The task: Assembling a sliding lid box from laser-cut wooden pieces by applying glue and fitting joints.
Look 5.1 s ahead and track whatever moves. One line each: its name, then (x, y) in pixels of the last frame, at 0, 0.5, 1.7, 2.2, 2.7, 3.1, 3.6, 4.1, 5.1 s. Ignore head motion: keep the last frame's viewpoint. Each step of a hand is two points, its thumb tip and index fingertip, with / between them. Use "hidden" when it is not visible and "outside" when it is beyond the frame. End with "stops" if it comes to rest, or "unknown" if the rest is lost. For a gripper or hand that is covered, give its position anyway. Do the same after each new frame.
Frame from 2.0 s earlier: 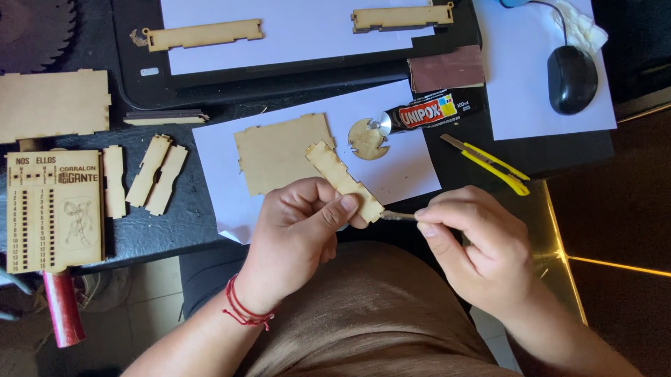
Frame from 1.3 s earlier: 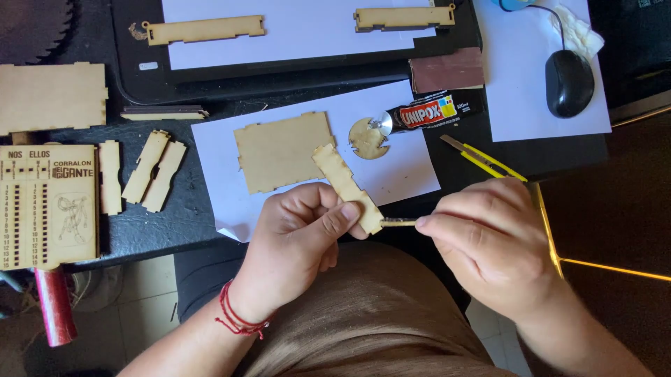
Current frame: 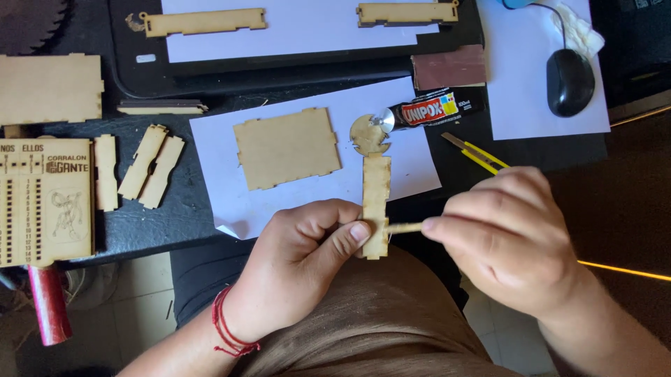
short notched wooden side piece: (375, 206) (387, 220) (384, 250) (353, 228) (231, 154) stops
thin wooden glue stick: (414, 227) (421, 241) (395, 255) (384, 216) (405, 146) (411, 153) stops
left hand: (369, 226)/(365, 253) (378, 242)/(380, 263) (378, 265)/(385, 288) (344, 246)/(346, 262) (229, 175)/(224, 198) (229, 173)/(216, 195) (227, 177)/(218, 196) (226, 175)/(221, 196) (233, 169)/(220, 188)
right hand: (430, 223)/(429, 225) (439, 236)/(440, 238) (412, 248)/(420, 250) (410, 202)/(408, 210) (407, 151)/(401, 158) (279, 180)/(267, 144) (279, 176)/(269, 149) (281, 171)/(271, 145) (287, 169)/(273, 142)

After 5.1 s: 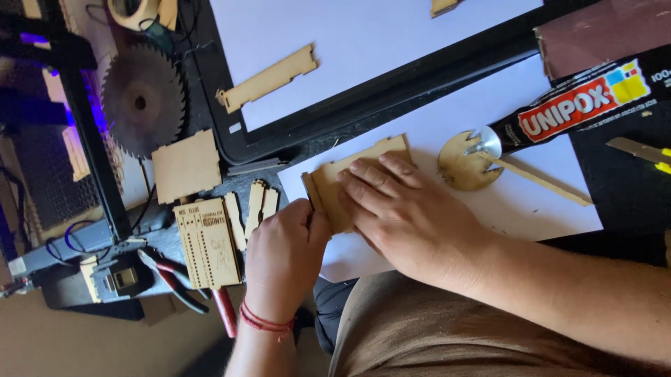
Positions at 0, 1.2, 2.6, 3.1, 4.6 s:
short notched wooden side piece: (313, 199) (303, 210) (320, 241) (310, 239) (305, 227)
rectangular tabbed wooden base panel: (364, 183) (348, 203) (369, 230) (381, 216) (355, 218)
left hand: (315, 217)/(305, 239) (308, 230)/(309, 250) (335, 243)/(306, 255) (319, 244)/(304, 239) (312, 232)/(304, 262)
right hand: (359, 221)/(343, 192) (371, 196)/(361, 162) (419, 224)/(408, 230) (413, 217)/(393, 207) (382, 224)/(367, 206)

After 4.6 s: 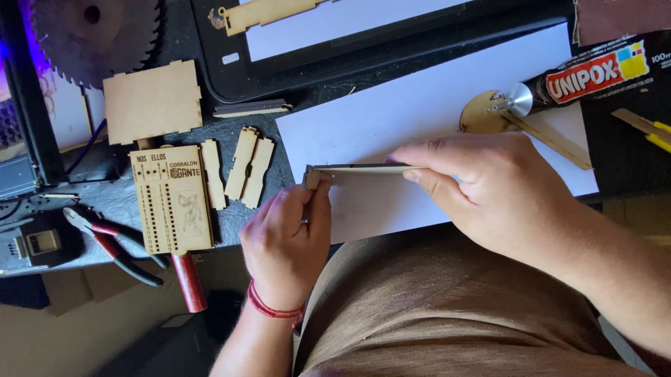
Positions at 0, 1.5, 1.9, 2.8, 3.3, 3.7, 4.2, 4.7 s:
short notched wooden side piece: (312, 180) (326, 194) (331, 190) (330, 194) (323, 197) (328, 197) (331, 194) (331, 192)
rectangular tabbed wooden base panel: (377, 169) (389, 168) (397, 162) (401, 165) (349, 179) (344, 182) (345, 180) (349, 178)
left hand: (320, 186)/(308, 219) (343, 205)/(323, 169) (344, 204)/(329, 160) (339, 220)/(318, 166) (335, 221)/(324, 181) (339, 219)/(325, 181) (342, 215)/(328, 180) (338, 219)/(320, 172)
right hand: (411, 174)/(397, 153) (410, 174)/(394, 160) (417, 178)/(409, 146) (416, 182)/(408, 147) (347, 184)/(332, 176) (346, 179)/(323, 180) (347, 181)/(328, 178) (350, 182)/(328, 170)

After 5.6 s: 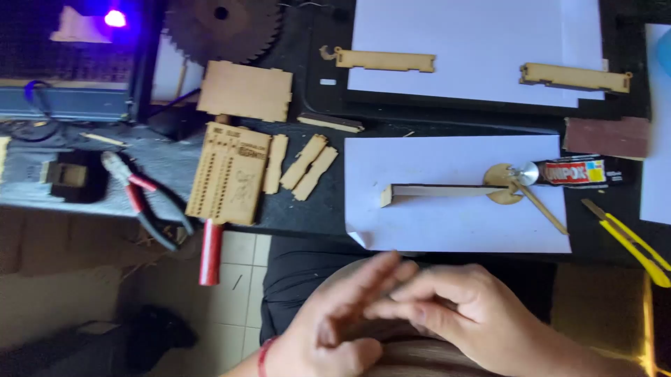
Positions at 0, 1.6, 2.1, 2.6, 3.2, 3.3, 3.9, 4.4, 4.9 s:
long wooden side piece with ring: (576, 78) (588, 78) (586, 75) outside (445, 304) (465, 312) (499, 269) (509, 251) (485, 260)
Unipox glue tube: (569, 172) (569, 172) (569, 172) (569, 172) (569, 172) (569, 172) (552, 182) (584, 173) (571, 181)
right hand: (401, 311)/(389, 306) (604, 97)/(600, 68) (615, 82)/(603, 65) outside/(623, 189) (527, 252)/(532, 239) (559, 222)/(564, 195) (555, 190)/(535, 164) (528, 216)/(541, 195) (536, 195)/(506, 155)

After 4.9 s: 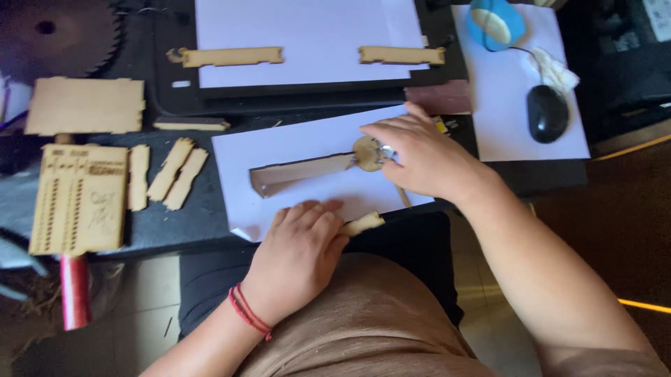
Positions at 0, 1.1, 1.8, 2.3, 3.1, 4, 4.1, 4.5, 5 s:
short notched wooden side piece: (257, 182) (244, 146) (250, 155) stops
rectangular tabbed wooden base panel: (305, 169) (292, 133) (296, 141) stops
thin wooden glue stick: (403, 195) (403, 195) (403, 195) (395, 171) (401, 169) (410, 160) (418, 154) (457, 121) (464, 124)
long wooden side piece with ring: (358, 225) (299, 246) (314, 250) (379, 203) (383, 202) (381, 204) (382, 204) (369, 203) (337, 229)
left hand: (344, 242)/(337, 232) (290, 255)/(280, 254) (302, 259)/(296, 254) (369, 210)/(364, 200) (379, 210)/(369, 200) (375, 216)/(368, 201) (375, 215)/(368, 201) (361, 216)/(364, 207) (336, 227)/(338, 246)
right hand: (389, 158)/(360, 129) (299, 126)/(294, 116) (386, 123)/(396, 115) (402, 166)/(397, 155) (406, 174)/(405, 172) (427, 160)/(411, 166) (439, 153)/(420, 162) (467, 133)/(452, 143) (489, 133)/(468, 115)

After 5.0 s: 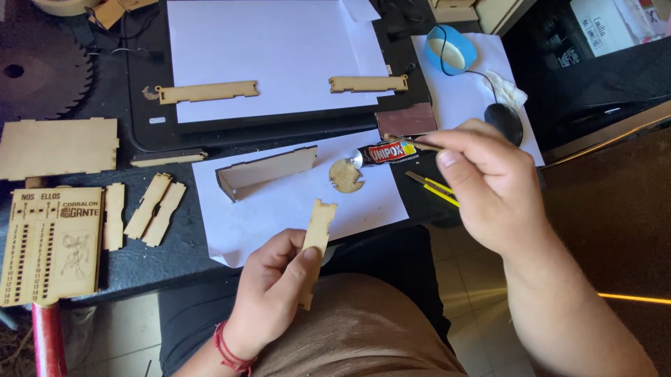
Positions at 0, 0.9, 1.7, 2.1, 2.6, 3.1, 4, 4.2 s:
thin wooden glue stick: (421, 145) (363, 275) (367, 291) (369, 294) (374, 278) (369, 310) (366, 320) (369, 332)
long wooden side piece with ring: (313, 251) (323, 302) (319, 293) (324, 291) (330, 296) (325, 292) (321, 278) (320, 277)
left hand: (312, 249)/(316, 268) (320, 304)/(309, 335) (313, 296)/(316, 323) (317, 297)/(328, 310) (323, 301)/(307, 333) (319, 297)/(305, 331) (315, 279)/(321, 298) (314, 278)/(318, 300)
right hand: (442, 152)/(424, 136) (383, 275)/(368, 270) (388, 288)/(376, 286) (394, 290)/(382, 286) (400, 270)/(388, 270) (389, 299)/(385, 304) (386, 313)/(376, 309) (388, 324)/(378, 322)

